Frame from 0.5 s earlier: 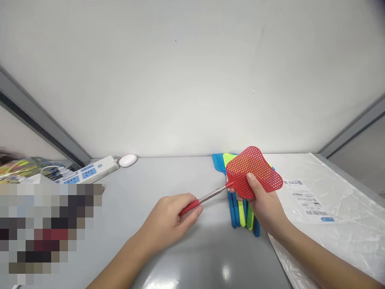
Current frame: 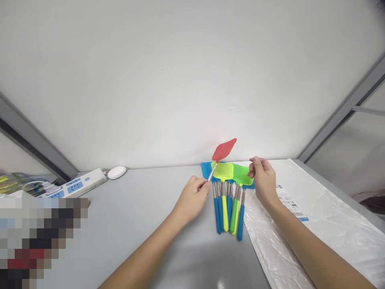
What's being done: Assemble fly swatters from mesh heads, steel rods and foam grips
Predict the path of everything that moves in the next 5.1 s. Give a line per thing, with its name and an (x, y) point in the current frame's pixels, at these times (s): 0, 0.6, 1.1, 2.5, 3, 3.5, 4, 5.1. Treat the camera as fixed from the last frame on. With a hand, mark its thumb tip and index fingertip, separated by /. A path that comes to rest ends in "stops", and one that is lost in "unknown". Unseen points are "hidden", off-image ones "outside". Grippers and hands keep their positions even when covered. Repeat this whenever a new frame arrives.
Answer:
red fly swatter: (214, 168) (235, 186) (232, 189) (233, 185) stops
left hand: (207, 181)/(206, 195) (235, 190)/(231, 203) (233, 195)/(229, 205) (232, 191)/(229, 191) (232, 192)/(230, 188) (195, 188)/(196, 183) (155, 243)/(162, 223) (247, 201)/(242, 183)
right hand: (256, 157)/(251, 161) (239, 165)/(241, 163) (237, 167)/(237, 170) (245, 166)/(250, 176) (246, 164)/(251, 175) (204, 198)/(202, 193) (164, 250)/(173, 214) (256, 219)/(258, 209)

